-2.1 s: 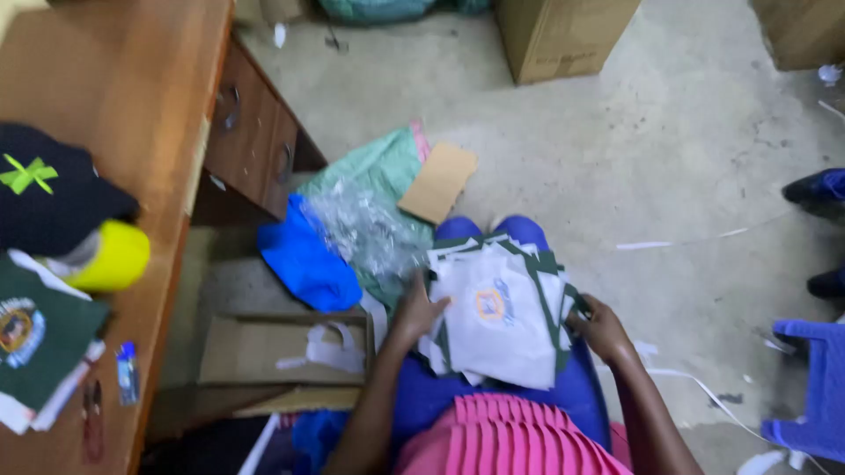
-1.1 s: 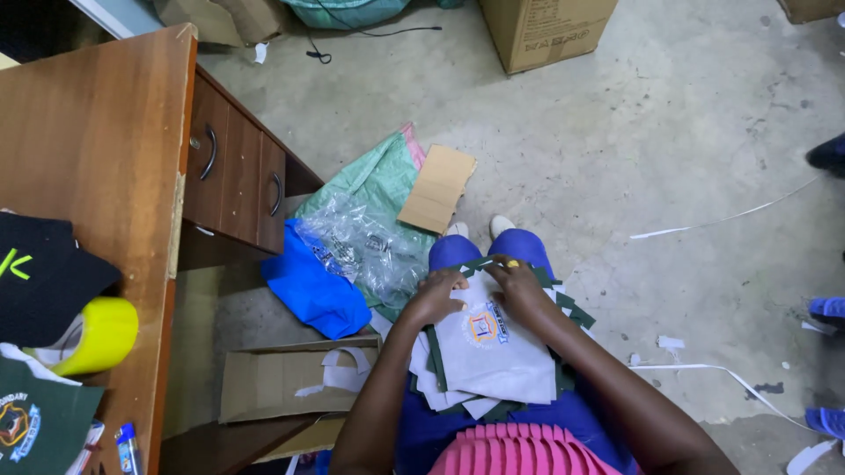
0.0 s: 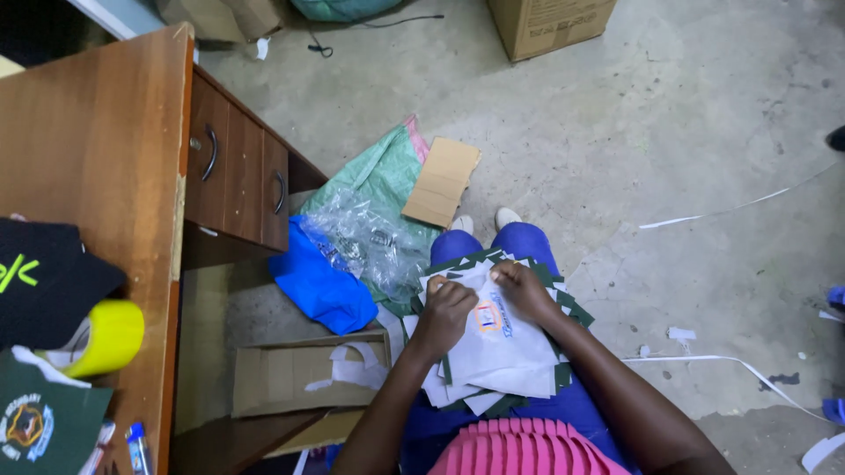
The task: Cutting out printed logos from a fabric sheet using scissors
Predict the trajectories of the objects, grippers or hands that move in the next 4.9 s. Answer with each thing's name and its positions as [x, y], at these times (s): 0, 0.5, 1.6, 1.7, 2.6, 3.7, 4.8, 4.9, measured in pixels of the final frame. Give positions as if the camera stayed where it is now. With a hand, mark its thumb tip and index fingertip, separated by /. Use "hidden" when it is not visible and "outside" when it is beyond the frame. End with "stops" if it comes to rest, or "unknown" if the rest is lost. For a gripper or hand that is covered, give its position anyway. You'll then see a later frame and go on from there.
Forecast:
green logo patch with white backing: [494, 330] [483, 346] [478, 326] [475, 337] [484, 335] [477, 347] [483, 337] [480, 336]
left hand: [474, 301]/[475, 304] [442, 344]/[440, 348] [455, 331]/[455, 335] [454, 325]/[457, 328] [446, 300]/[448, 298] [435, 364]/[427, 374] [454, 312]/[442, 299] [451, 306]/[441, 296]
right hand: [492, 274]/[487, 281] [474, 292]/[476, 304] [478, 329]/[454, 306] [467, 334]/[459, 314] [466, 308]/[465, 293] [559, 233]/[551, 246] [448, 297]/[455, 311] [445, 293]/[450, 311]

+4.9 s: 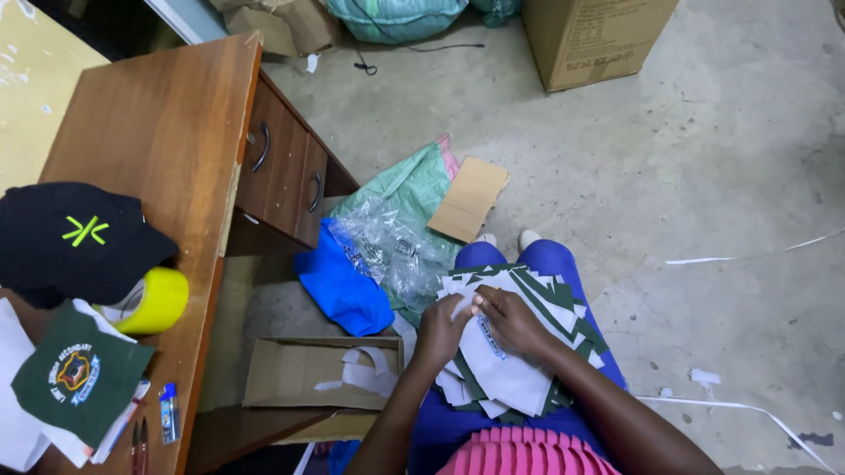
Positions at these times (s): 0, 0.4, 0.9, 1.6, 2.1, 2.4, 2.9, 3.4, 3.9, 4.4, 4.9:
torn white backing strips: hidden [413, 337] [431, 412] [466, 395] [442, 395] [476, 432] [466, 411] [471, 397] [480, 402] [446, 390] [469, 403]
left hand: [476, 308]/[466, 299] [476, 329]/[484, 325] [440, 354]/[453, 335] [487, 318]/[482, 318] [443, 330]/[449, 326] [504, 337]/[492, 323] [499, 324]/[486, 309] [492, 304]/[490, 302] [482, 313]/[485, 311] [479, 325]/[485, 310] [485, 349]/[480, 349]
right hand: [471, 295]/[475, 313] [487, 282]/[481, 286] [489, 282]/[496, 301] [492, 281]/[488, 296] [487, 283]/[492, 298] [489, 281]/[486, 289] [500, 272]/[496, 273] [498, 277]/[492, 284] [537, 272]/[533, 274] [539, 291]/[530, 287] [500, 331]/[496, 333]

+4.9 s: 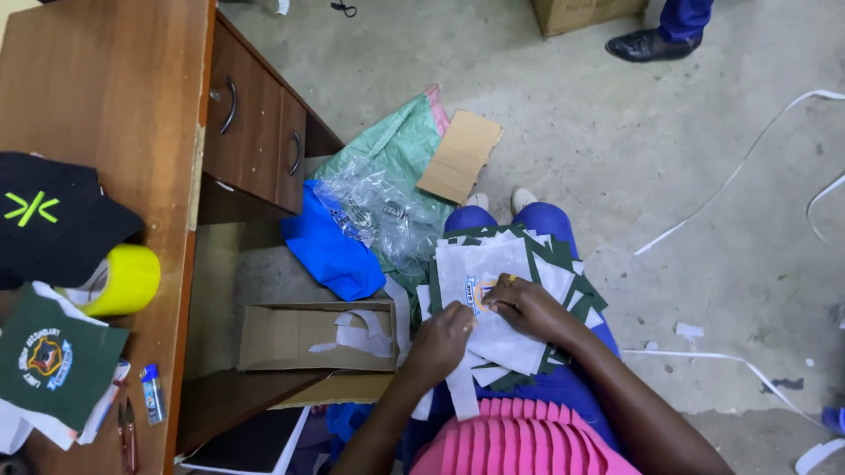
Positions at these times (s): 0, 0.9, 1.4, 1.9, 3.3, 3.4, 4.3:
green logo patch with white backing: [491, 301] [495, 313] [487, 332] [530, 280] [486, 320] [492, 324] [498, 326]
torn white backing strips: [459, 385] [459, 389] [434, 412] [301, 363] [339, 349] stops
left hand: [476, 325]/[471, 325] [493, 324]/[492, 315] [479, 332]/[474, 334] [260, 333]/[265, 328] [464, 297]/[458, 297] [466, 301]/[464, 300] [451, 318]/[452, 310]
right hand: [491, 307]/[487, 308] [491, 323]/[497, 325] [493, 338]/[473, 333] [568, 277]/[556, 263] [479, 311]/[469, 277] [475, 299]/[464, 279] [502, 259]/[507, 275]

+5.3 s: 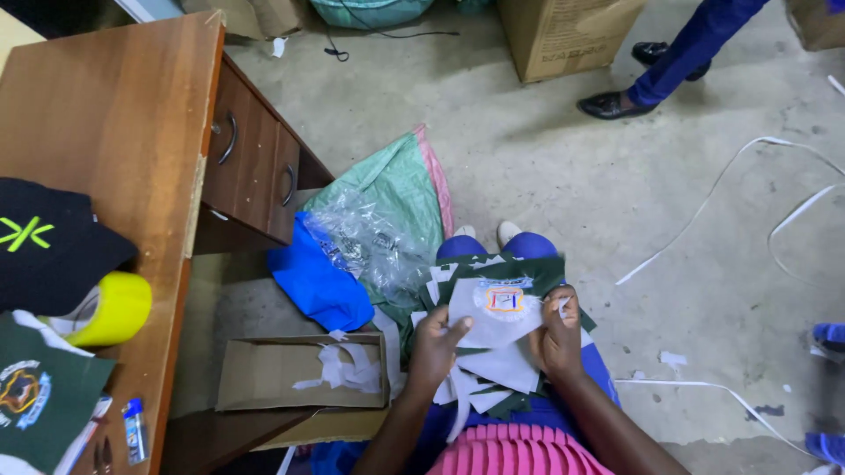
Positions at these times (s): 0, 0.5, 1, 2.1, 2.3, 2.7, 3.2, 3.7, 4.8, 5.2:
green logo patch with white backing: [502, 303] [518, 358] [500, 341] [528, 295] [506, 308] [502, 289] [504, 286] [481, 291] [495, 288] [499, 274]
torn white backing piece: hidden hidden hidden [385, 383] [472, 390] [497, 400] [526, 406] [523, 402] [487, 380] [509, 383]
left hand: [473, 324]/[472, 313] [478, 346]/[481, 342] [470, 320]/[484, 306] [377, 329]/[379, 326] [458, 339]/[454, 333] [479, 328]/[487, 333] [509, 333]/[522, 336] [507, 323]/[519, 303] [452, 300]/[449, 312] [475, 313]/[483, 314]
right hand: [551, 301]/[552, 306] [501, 324]/[485, 291] [505, 289]/[500, 303] [564, 261]/[559, 275] [553, 273]/[545, 283] [562, 261]/[563, 247] [514, 309]/[520, 322] [497, 313]/[489, 311] [548, 272]/[547, 268] [502, 309]/[498, 325]

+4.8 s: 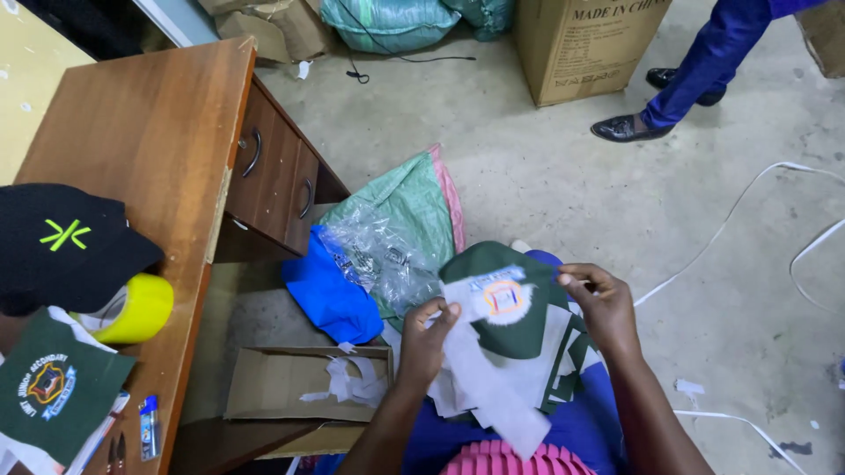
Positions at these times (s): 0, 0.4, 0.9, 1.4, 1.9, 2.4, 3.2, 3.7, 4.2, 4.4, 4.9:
green logo patch with white backing: [502, 298] [507, 284] [503, 359] [519, 384] [517, 382] [513, 391] [539, 325] [519, 336] [554, 353] [532, 357] [453, 315]
torn white backing piece: [491, 388] [514, 393] [406, 365] [404, 361] [402, 358] [400, 355] [401, 411] [447, 347] [336, 368] [348, 380] [348, 380]
left hand: [460, 308]/[456, 319] [481, 321]/[490, 324] [476, 355]/[493, 346] [484, 354]/[490, 344] [486, 349]/[485, 350] [483, 366]/[488, 364] [419, 334]/[421, 339] [405, 300]/[409, 320] [303, 377]/[309, 391] [320, 352]/[312, 383] [403, 310]/[408, 285]
right hand: [555, 284]/[555, 280] [509, 319]/[505, 336] [497, 356]/[490, 333] [509, 328]/[499, 302] [496, 351]/[517, 355] [500, 381]/[537, 361] [545, 314]/[558, 323] [509, 318]/[517, 325] [562, 324]/[562, 320] [548, 338]/[539, 326] [505, 292]/[489, 304]

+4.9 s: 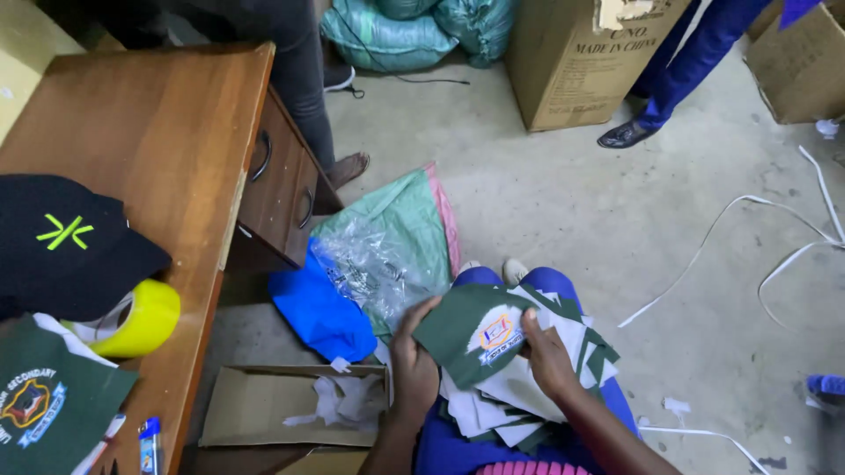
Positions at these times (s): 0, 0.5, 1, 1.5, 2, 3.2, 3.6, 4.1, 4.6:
green logo patch with white backing: [481, 332] [499, 355] [505, 379] [513, 378] [522, 395] [406, 356] [5, 375] outside outside
green patch with crest and white lettering: [34, 401] [34, 401] [34, 401] [34, 401] [34, 401] [34, 401] [30, 407] [25, 414] outside
left hand: [432, 327]/[438, 301] [452, 335]/[448, 304] [507, 356]/[504, 352] [510, 353]/[506, 361] [522, 353]/[518, 362] [390, 351]/[388, 344] outside [111, 385]/[61, 367] [13, 412]/outside
right hand: [531, 310]/[512, 322] [532, 355]/[528, 365] [536, 347]/[535, 325] [527, 351]/[543, 337] [554, 358]/[548, 348] [556, 320]/[551, 317] [549, 302]/[543, 314] [523, 326]/[524, 337] [549, 324]/[548, 338]

